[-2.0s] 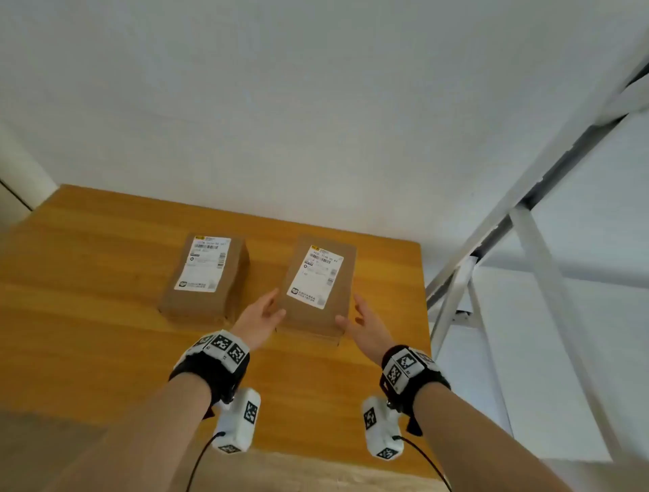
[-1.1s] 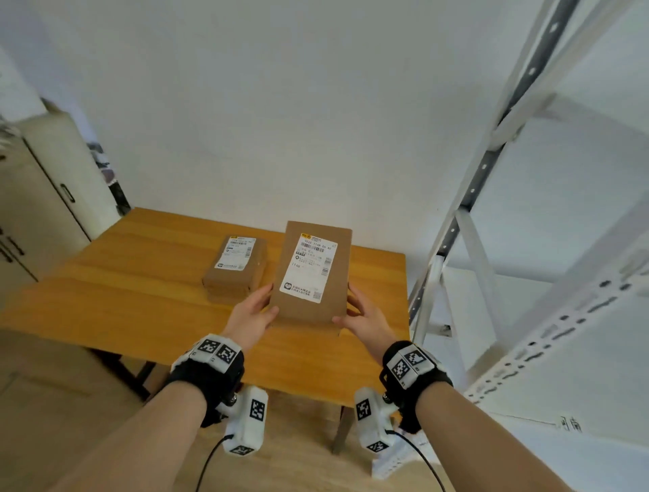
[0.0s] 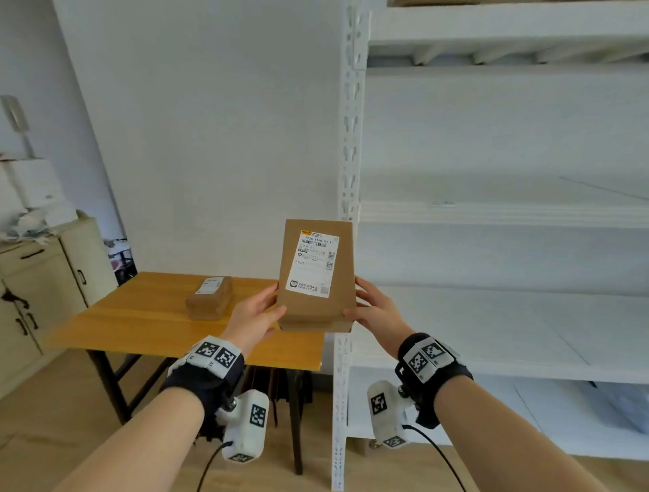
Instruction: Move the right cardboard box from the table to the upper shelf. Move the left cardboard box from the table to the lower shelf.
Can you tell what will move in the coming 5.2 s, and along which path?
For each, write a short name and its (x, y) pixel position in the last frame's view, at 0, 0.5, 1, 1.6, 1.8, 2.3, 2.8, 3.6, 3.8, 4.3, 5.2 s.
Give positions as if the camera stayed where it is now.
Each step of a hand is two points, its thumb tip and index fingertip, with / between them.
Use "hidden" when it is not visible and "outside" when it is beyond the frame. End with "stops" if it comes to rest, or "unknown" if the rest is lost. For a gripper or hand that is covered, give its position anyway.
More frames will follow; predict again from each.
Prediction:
cardboard box with shipping label: (316, 274) (419, 247) (451, 174) (453, 150) (441, 163) (426, 172) (423, 177) (429, 173) stops
left hand: (287, 310)/(277, 281) (403, 284)/(387, 251) (433, 189)/(420, 168) (443, 139)/(435, 135) (433, 145)/(425, 147) (418, 151)/(415, 154) (423, 157)/(407, 155) (411, 197)/(404, 189) (390, 222)/(389, 217) (299, 278)/(302, 272) (215, 303)/(220, 297)
right hand: (344, 317)/(349, 279) (470, 286)/(462, 248) (502, 194)/(497, 170) (494, 140)/(492, 135) (480, 145)/(475, 147) (465, 151)/(459, 158) (464, 152)/(458, 160) (472, 190)/(467, 184) (450, 224)/(447, 212) (354, 284)/(354, 270) (249, 299)/(250, 291)

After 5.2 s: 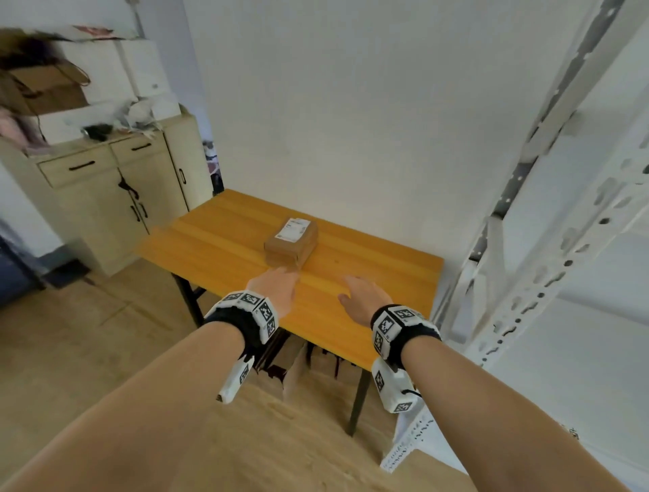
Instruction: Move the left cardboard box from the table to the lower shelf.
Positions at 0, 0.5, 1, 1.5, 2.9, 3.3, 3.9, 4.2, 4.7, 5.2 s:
cardboard box with shipping label: (291, 243) (291, 243) (289, 235) (292, 240) (338, 283) (417, 375) outside (637, 419) (580, 357) (565, 358)
left hand: (292, 287)/(299, 275) (257, 248)/(263, 246) (269, 233)/(271, 225) (271, 240)/(274, 231) (307, 318)/(303, 275) (376, 435)/(375, 367) outside/(583, 480) (633, 457)/(605, 404) (571, 373)/(560, 348) (553, 371)/(543, 349)
right hand: (339, 291)/(341, 273) (296, 256)/(301, 250) (287, 238)/(303, 227) (287, 249)/(308, 236) (352, 337)/(375, 283) (443, 468)/(466, 388) outside outside (632, 401)/(622, 362) (610, 396)/(603, 361)

